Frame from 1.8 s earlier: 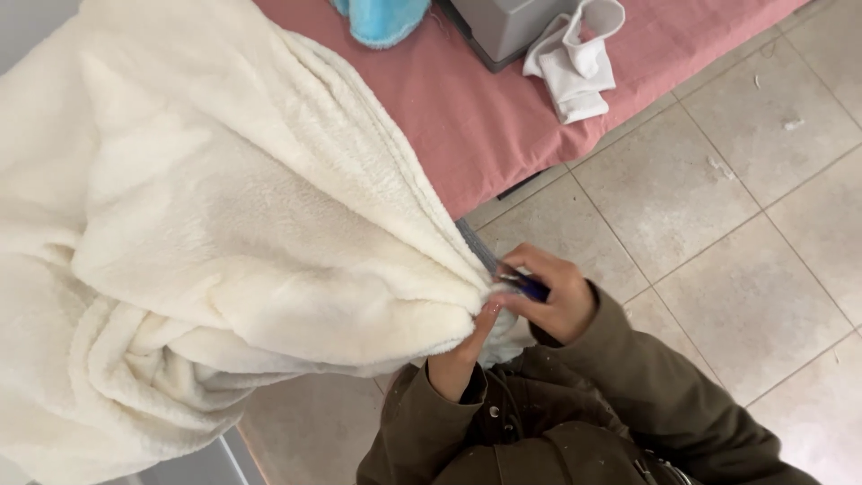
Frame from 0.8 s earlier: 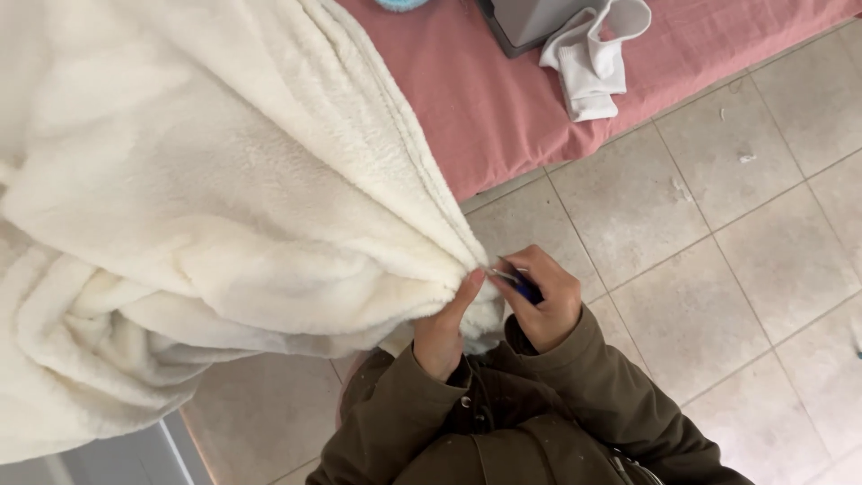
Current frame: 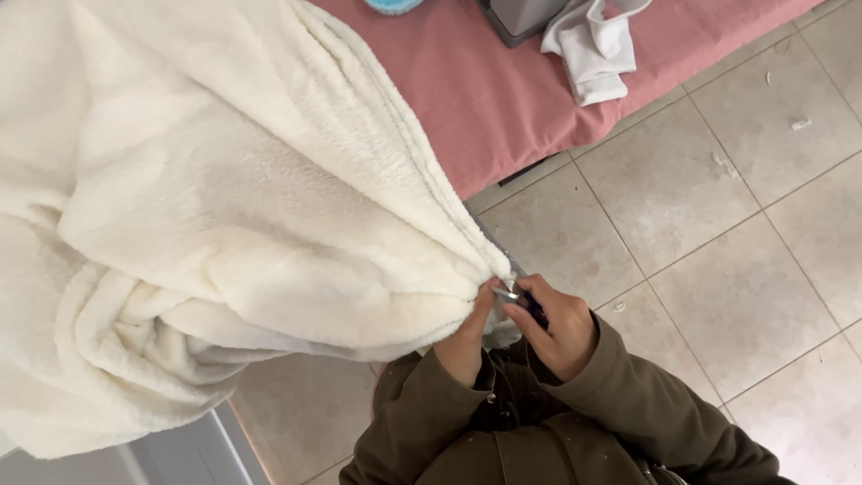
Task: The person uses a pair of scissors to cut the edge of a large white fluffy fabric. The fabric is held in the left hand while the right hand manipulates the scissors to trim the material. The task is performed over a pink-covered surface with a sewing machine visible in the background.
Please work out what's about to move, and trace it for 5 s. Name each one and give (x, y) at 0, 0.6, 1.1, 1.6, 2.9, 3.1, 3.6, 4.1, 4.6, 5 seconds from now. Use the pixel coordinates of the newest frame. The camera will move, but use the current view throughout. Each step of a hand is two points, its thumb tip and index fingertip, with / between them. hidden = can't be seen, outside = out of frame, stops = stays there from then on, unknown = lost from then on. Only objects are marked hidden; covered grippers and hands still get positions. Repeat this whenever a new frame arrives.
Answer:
white fluffy fabric: (222, 202) (222, 214) (227, 212) (229, 214) (233, 204) (232, 211) (234, 216) (227, 210) (237, 210) (235, 201)
small blue-handled scissors: (523, 299) (519, 289) (521, 302) (523, 292) (535, 287) (540, 297) (538, 305) (540, 299) (525, 322) (525, 313)
left hand: (487, 291)/(501, 279) (496, 298)/(504, 282) (495, 297)/(501, 284) (499, 302)/(509, 288) (472, 287)/(473, 264) (478, 287)/(475, 266) (465, 304)/(464, 272) (488, 308)/(492, 295) (492, 313)/(493, 289) (488, 321)/(494, 294)
right hand: (509, 308)/(515, 288) (511, 294)/(508, 285) (512, 307)/(512, 294) (514, 298)/(509, 291) (511, 288)/(514, 283) (514, 296)/(521, 291) (517, 303)/(522, 290) (520, 300)/(524, 285) (513, 328)/(519, 307) (517, 319)/(518, 300)

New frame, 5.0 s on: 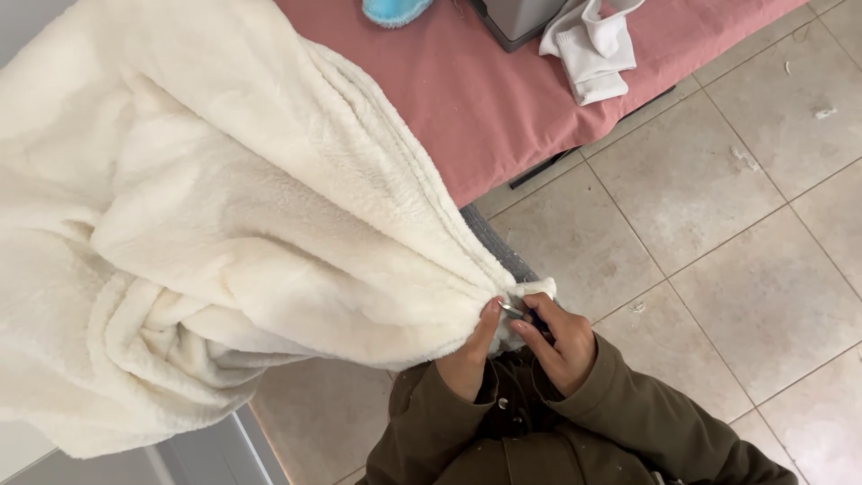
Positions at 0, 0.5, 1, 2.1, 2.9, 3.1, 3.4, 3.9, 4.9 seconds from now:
small blue-handled scissors: (527, 318) (525, 314) (529, 310) (531, 293) (540, 297) (537, 296) (542, 288) (532, 315) (557, 312)
left hand: (491, 327)/(495, 299) (501, 322)/(505, 305) (491, 329)/(495, 300) (491, 308)/(500, 289) (493, 299)/(484, 273) (493, 303)/(485, 277) (494, 303)/(478, 272) (494, 298)/(487, 275) (501, 305)/(499, 287)
right hand: (519, 324)/(519, 305) (520, 321)/(516, 307) (524, 315)/(518, 305) (506, 298)/(517, 278) (519, 297)/(519, 287) (508, 300)/(515, 286) (517, 289)/(517, 286) (525, 320)/(527, 306) (530, 335)/(528, 314)

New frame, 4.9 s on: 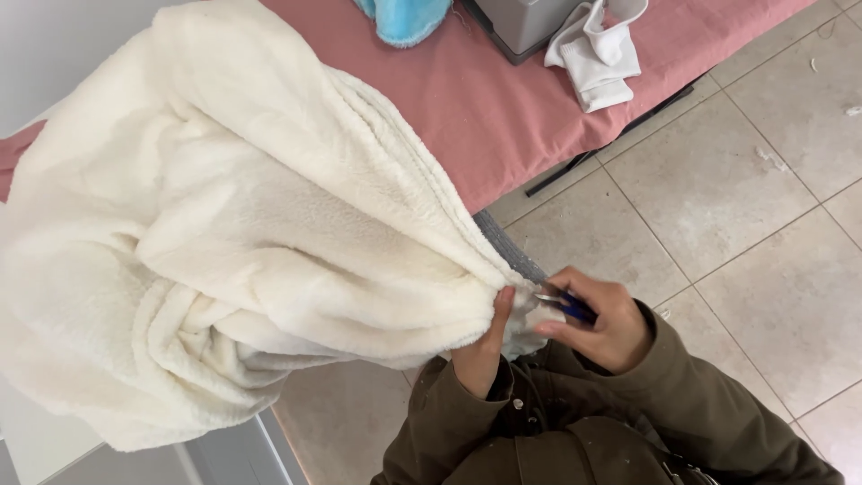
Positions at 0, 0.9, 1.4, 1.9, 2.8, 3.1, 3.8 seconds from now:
small blue-handled scissors: (566, 303) (547, 291) (549, 279) (542, 307) (540, 298) stops
left hand: (510, 297)/(508, 281) (489, 298)/(486, 270) (506, 298)/(496, 272) (507, 300)/(503, 283) (512, 303)/(509, 287) (508, 304)/(507, 288) (509, 302)/(507, 280)
right hand: (539, 326)/(537, 306) (523, 293)/(528, 284) (527, 281)/(529, 270) (531, 321)/(535, 298) (530, 302)/(534, 314) (531, 306)/(533, 304) (530, 300)/(530, 302)

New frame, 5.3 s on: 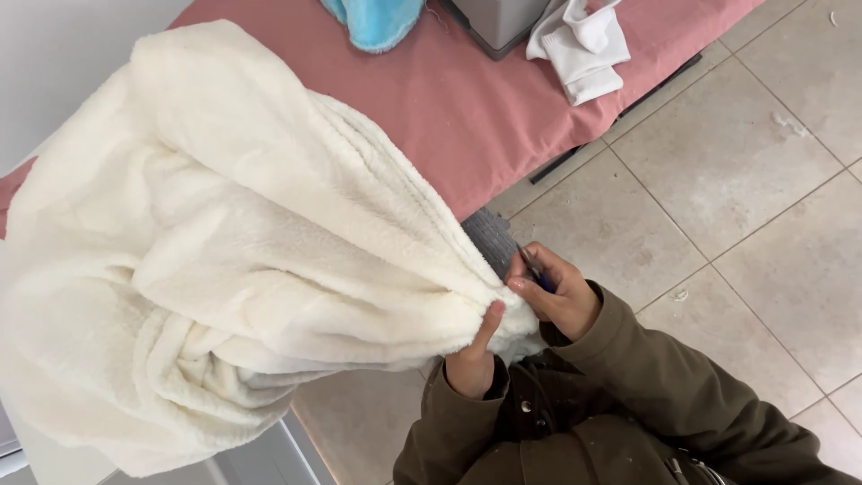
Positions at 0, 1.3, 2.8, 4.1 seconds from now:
small blue-handled scissors: (533, 269) (532, 302) (541, 281) (541, 316)
left hand: (495, 311)/(491, 285) (494, 329)/(501, 300) (489, 309)/(481, 283) (498, 311)/(499, 297)
right hand: (516, 282)/(516, 278) (528, 306)/(525, 307) (518, 280)/(519, 275) (528, 330)/(529, 301)

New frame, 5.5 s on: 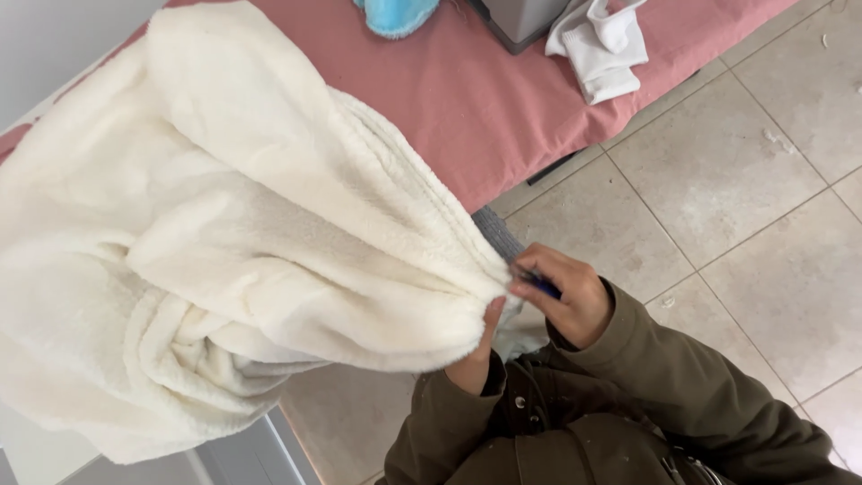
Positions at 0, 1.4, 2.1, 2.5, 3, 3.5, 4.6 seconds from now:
small blue-handled scissors: (535, 280) (539, 304) (539, 299) (538, 298) (534, 299) (536, 278) (543, 285)
left hand: (501, 302)/(494, 277) (508, 318)/(506, 290) (507, 310)/(510, 296) (508, 305)/(507, 290) (508, 303)/(504, 282) (503, 303)/(498, 278) (495, 308)/(490, 282)
right hand: (511, 292)/(518, 278) (531, 314)/(531, 304) (533, 306)/(530, 300) (531, 302)/(528, 308) (529, 304)/(534, 314) (511, 294)/(513, 276) (525, 289)/(518, 285)

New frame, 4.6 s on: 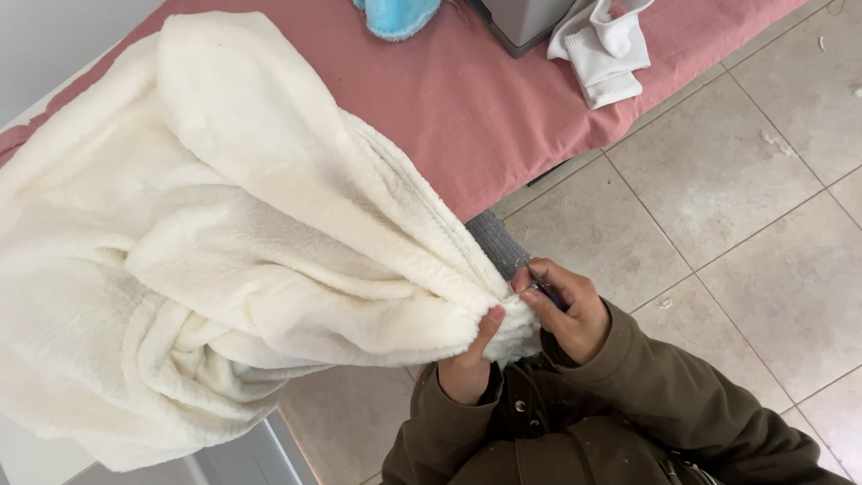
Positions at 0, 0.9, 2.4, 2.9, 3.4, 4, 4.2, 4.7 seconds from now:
white fluffy fabric: (250, 240) (257, 240) (252, 253) (250, 252) (249, 250) (269, 221) (260, 239) (257, 257)
small blue-handled scissors: (545, 290) (549, 317) (543, 298) (483, 347) (521, 331) (568, 302) (580, 299) (554, 340)
left hand: (497, 313)/(491, 287) (505, 323)/(502, 305) (504, 328)/(499, 306) unknown
right hand: (527, 294)/(519, 289) (536, 328)/(536, 309) (514, 328)/(521, 294) (461, 355)/(466, 351) (499, 338)/(501, 325) (550, 307)/(550, 303) (566, 310)/(559, 294) (543, 353)/(544, 339)

